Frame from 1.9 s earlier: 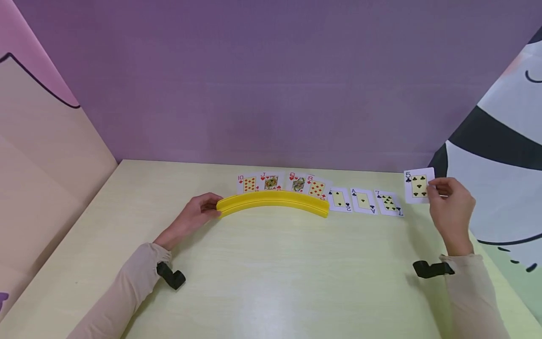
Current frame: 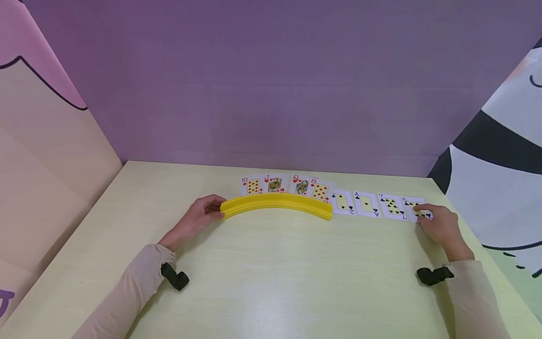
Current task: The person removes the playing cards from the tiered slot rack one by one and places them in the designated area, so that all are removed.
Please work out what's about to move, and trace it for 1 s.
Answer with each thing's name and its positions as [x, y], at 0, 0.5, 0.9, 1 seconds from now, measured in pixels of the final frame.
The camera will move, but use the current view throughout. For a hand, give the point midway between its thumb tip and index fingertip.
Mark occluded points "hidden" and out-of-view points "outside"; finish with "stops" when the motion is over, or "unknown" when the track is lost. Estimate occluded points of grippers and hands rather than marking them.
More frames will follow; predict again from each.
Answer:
right hand: [422, 211] [423, 207] [411, 197] [406, 196]

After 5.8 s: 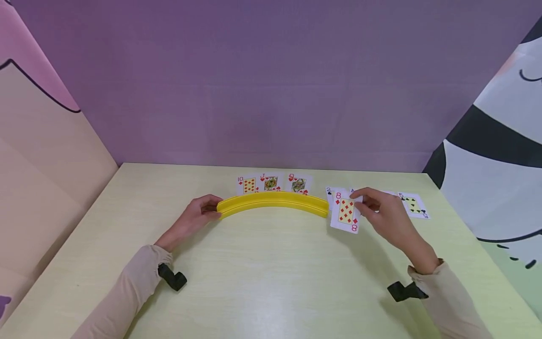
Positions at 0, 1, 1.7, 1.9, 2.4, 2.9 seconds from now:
eight of diamonds playing card: [346, 211] [340, 233] stops
right hand: [360, 201] [351, 222] [351, 222] [351, 222] [351, 219] [344, 210]

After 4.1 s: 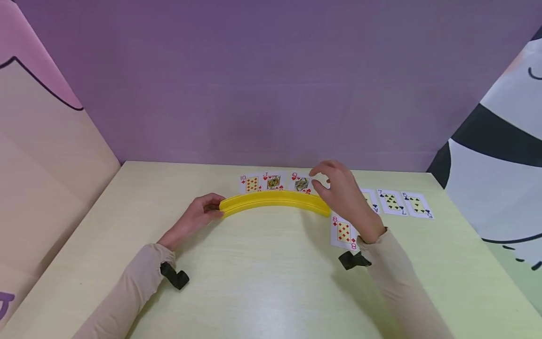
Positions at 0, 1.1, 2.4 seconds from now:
queen of hearts playing card: [302, 184] [302, 184] [313, 180]

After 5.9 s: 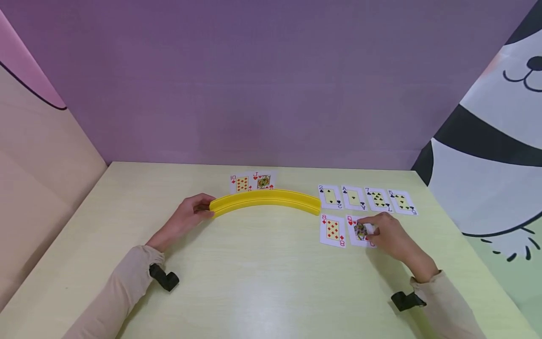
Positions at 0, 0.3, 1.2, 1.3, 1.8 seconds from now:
right hand: [369, 228] [370, 228] [348, 209] [343, 206] [318, 188]

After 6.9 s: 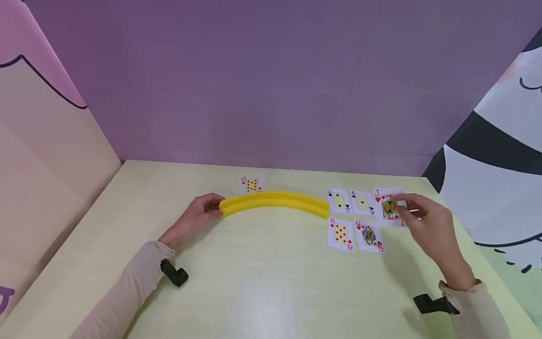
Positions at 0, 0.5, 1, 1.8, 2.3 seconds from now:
jack of hearts playing card: [390, 207] [397, 219] [400, 228] [397, 236] [398, 236]
right hand: [401, 202] [405, 212] [408, 222] [402, 233] [402, 233]

